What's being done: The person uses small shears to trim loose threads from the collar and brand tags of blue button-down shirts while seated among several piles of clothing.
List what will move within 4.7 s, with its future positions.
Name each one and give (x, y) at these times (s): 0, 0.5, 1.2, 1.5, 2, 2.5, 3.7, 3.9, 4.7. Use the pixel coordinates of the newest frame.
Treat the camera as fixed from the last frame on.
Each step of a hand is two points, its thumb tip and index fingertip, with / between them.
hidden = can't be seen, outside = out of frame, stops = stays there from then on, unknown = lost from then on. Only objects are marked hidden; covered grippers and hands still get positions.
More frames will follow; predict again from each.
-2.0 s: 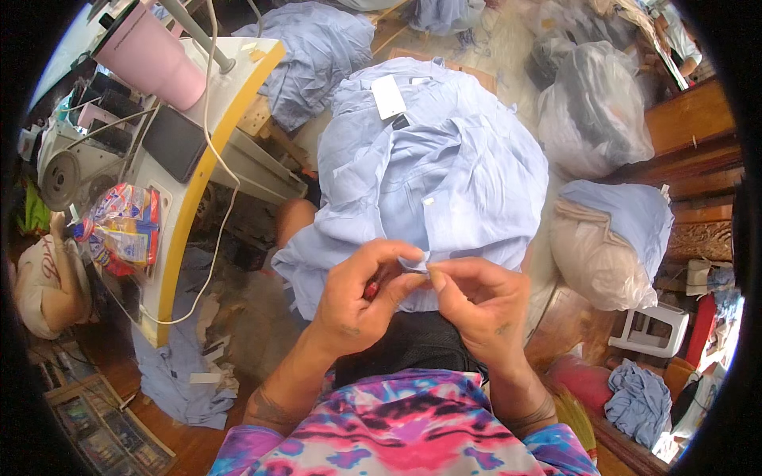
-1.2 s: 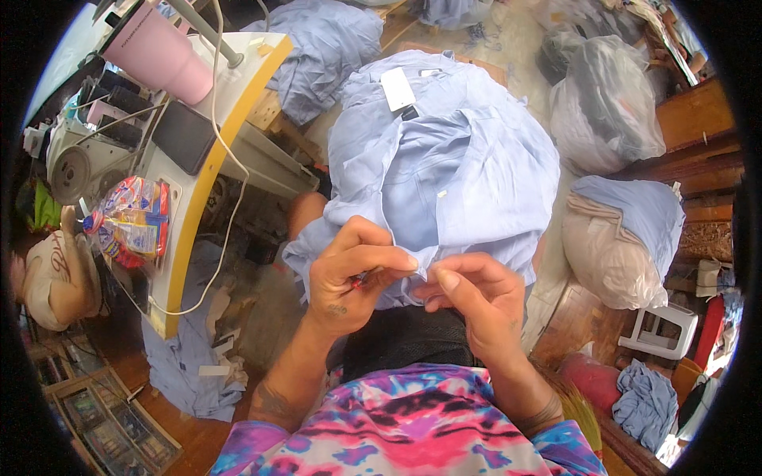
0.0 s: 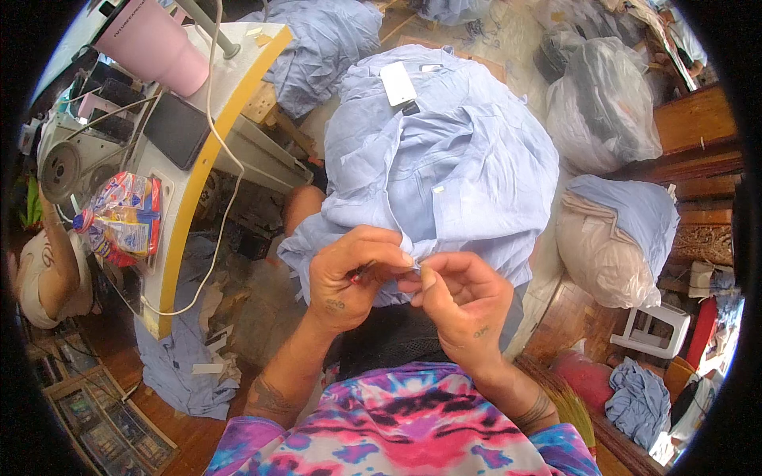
small red-handled thread snips: (357, 276) (353, 277) (397, 291) (397, 292) (395, 292) (392, 290) (383, 283) (379, 286) (364, 263)
light blue button-down shirt with white tag: (429, 178) (426, 177) (401, 185) (400, 186) (399, 187) (398, 189) (390, 189) (394, 187) (404, 182)
left hand: (397, 268)/(402, 260) (401, 268)/(402, 251) (374, 300)/(421, 303) (374, 300)/(420, 305) (373, 301)/(418, 305) (369, 300)/(415, 306) (365, 294)/(396, 315) (361, 289)/(390, 315) (399, 263)/(400, 268)
right hand: (422, 275)/(421, 264) (427, 251)/(417, 252) (426, 247)/(410, 235) (424, 247)/(411, 237) (424, 248)/(412, 238) (426, 250)/(412, 241) (404, 255)/(411, 225) unknown

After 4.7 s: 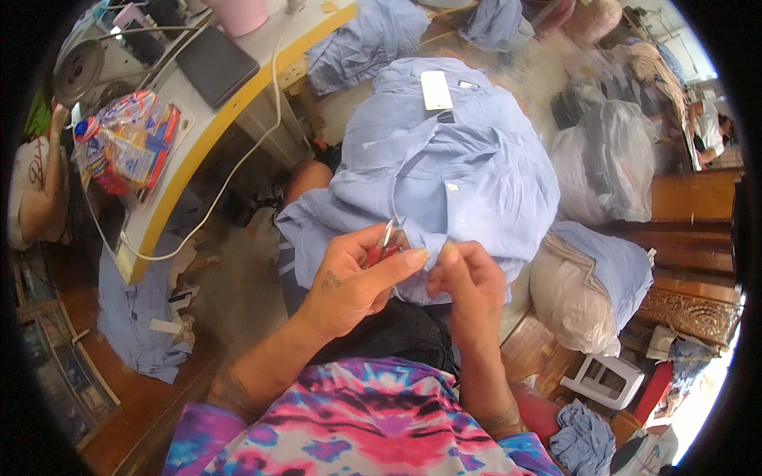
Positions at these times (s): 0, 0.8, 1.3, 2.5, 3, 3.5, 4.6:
small red-handled thread snips: (381, 248) (396, 270) (399, 255) (410, 277) (409, 277) (403, 275) (392, 262)
light blue button-down shirt with white tag: (436, 181) (467, 189) (469, 188) (439, 186) (437, 187) (431, 186) (444, 186)
left hand: (417, 254)/(414, 260) (430, 266)/(428, 270) (420, 258)/(429, 270) (401, 286)/(425, 299) (399, 290)/(414, 303) (393, 285)/(404, 304) (429, 261)/(425, 268)
right hand: (436, 258)/(441, 253) (464, 270)/(451, 264) (467, 269)/(448, 265) (428, 272)/(424, 258) (419, 275)/(419, 266) (410, 274)/(413, 267) (444, 267)/(441, 253)

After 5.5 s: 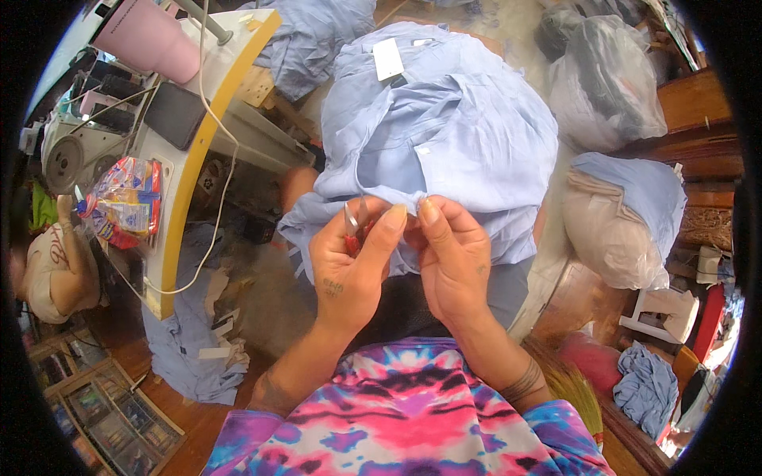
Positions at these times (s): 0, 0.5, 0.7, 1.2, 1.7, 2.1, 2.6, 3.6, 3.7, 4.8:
small red-handled thread snips: (354, 233) (392, 227) (387, 225) (383, 227) (369, 226) (359, 226) (351, 176) (399, 153) (402, 153) (477, 208)
light blue button-down shirt with white tag: (423, 149) (411, 151) (407, 150) (399, 152) (395, 152) (401, 146) (436, 119) (431, 138) (432, 137) (451, 139)
left hand: (392, 217)/(398, 215) (382, 239)/(418, 247) (378, 238)/(412, 251) (377, 241)/(399, 254) (354, 242)/(375, 261) (396, 208)/(398, 220) (396, 161)/(386, 186) (411, 157)/(407, 148) (413, 160)/(409, 152) (462, 205)/(486, 236)
right hand: (432, 209)/(417, 201) (417, 210)/(407, 203) (412, 210)/(400, 204) (399, 220)/(392, 214) (405, 208)/(398, 207) (429, 203)/(417, 201) (427, 166)/(415, 182) (436, 166)/(453, 154) (436, 164)/(451, 155) (499, 189)/(486, 175)

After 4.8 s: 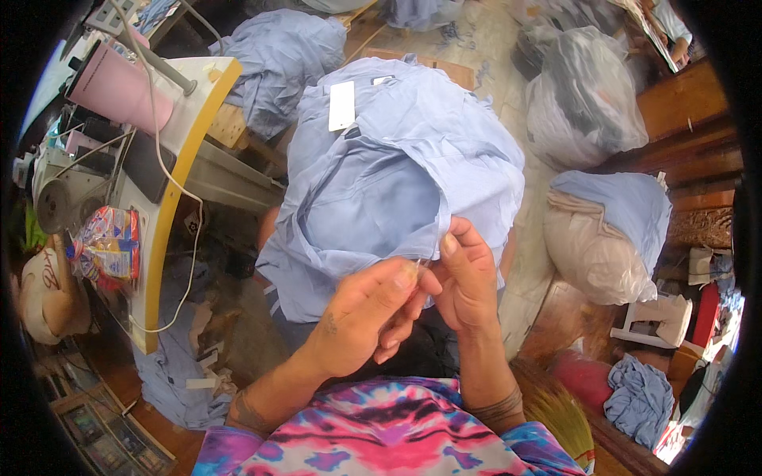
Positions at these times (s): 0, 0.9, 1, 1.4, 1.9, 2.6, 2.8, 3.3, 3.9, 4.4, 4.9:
small red-handled thread snips: (419, 264) (362, 276) (357, 274) (345, 255) (344, 244) (374, 270) (373, 270) (371, 270) (369, 269) (361, 269) (354, 263)
light blue button-down shirt with white tag: (399, 190) (388, 189) (388, 188) (392, 180) (396, 177) (398, 178) (396, 178) stops
left hand: (400, 265)/(433, 289) (401, 266)/(392, 246) (399, 266)/(390, 247) (387, 255)/(387, 245) (375, 251)/(380, 229) (376, 291)/(384, 240) (376, 292)/(384, 241) (370, 288)/(388, 238) (371, 284)/(387, 238) (380, 288)/(382, 245) (384, 280)/(369, 255)
right hand: (448, 239)/(436, 224) (430, 247)/(426, 240) (429, 244)/(426, 230) (406, 267)/(407, 230) (404, 247)/(414, 232) (409, 247)/(416, 238) (408, 248)/(414, 237) (408, 249)/(413, 236) (407, 250)/(412, 236) stops

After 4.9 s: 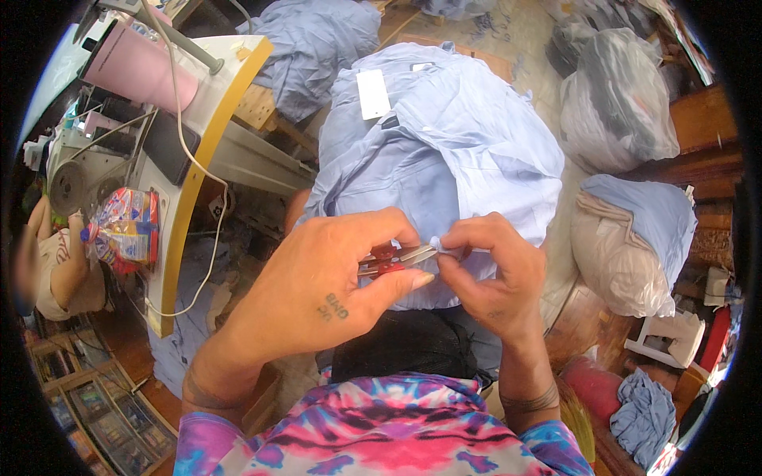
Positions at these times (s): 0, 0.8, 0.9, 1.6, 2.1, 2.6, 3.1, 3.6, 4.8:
small red-handled thread snips: (391, 262) (395, 263) (400, 258) (391, 246) (381, 255) (380, 261) (404, 267) (372, 249) (387, 241)
light blue button-down shirt with white tag: (435, 170) (434, 169) (445, 166) (447, 174) (425, 178) (433, 174) (428, 170) (419, 164) (414, 177)
left hand: (422, 282)/(407, 254) (411, 278)/(399, 253) (409, 273)/(399, 251) (422, 269)/(424, 258) (419, 263)/(415, 252) (408, 260)/(419, 243) (401, 270)/(408, 247) (401, 246)/(399, 235) (418, 248)/(414, 261)
right hand: (445, 255)/(451, 242) (442, 254)/(454, 241) (438, 257)/(450, 241) (442, 272)/(450, 251) (444, 261)/(443, 242) (446, 260)/(444, 245) (439, 258)/(438, 240) (436, 262)/(444, 255) (440, 262)/(433, 253)

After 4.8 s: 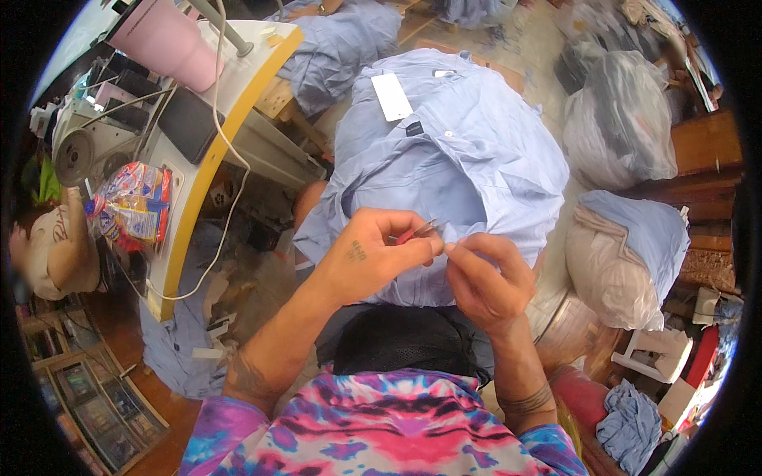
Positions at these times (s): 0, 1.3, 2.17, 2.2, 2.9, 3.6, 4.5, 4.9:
small red-handled thread snips: (411, 234) (412, 246) (415, 243) (412, 245) (432, 264) (426, 260) (418, 253) (387, 246)
light blue button-down shirt with white tag: (441, 176) (461, 169) (456, 191) (454, 191) (446, 182) (441, 182) stops
left hand: (440, 242)/(434, 255) (439, 251)/(431, 244) (438, 246)/(429, 255) (438, 247)/(430, 256) (418, 270)/(449, 276) (410, 266)/(442, 268) (412, 266)/(423, 260) (424, 245)/(419, 247)
right hand: (457, 258)/(455, 247) (457, 255)/(445, 257) (455, 245)/(443, 241) (455, 244)/(443, 243) (461, 240)/(439, 239) (458, 237)/(433, 240) (444, 242)/(429, 235) (445, 242)/(435, 242)

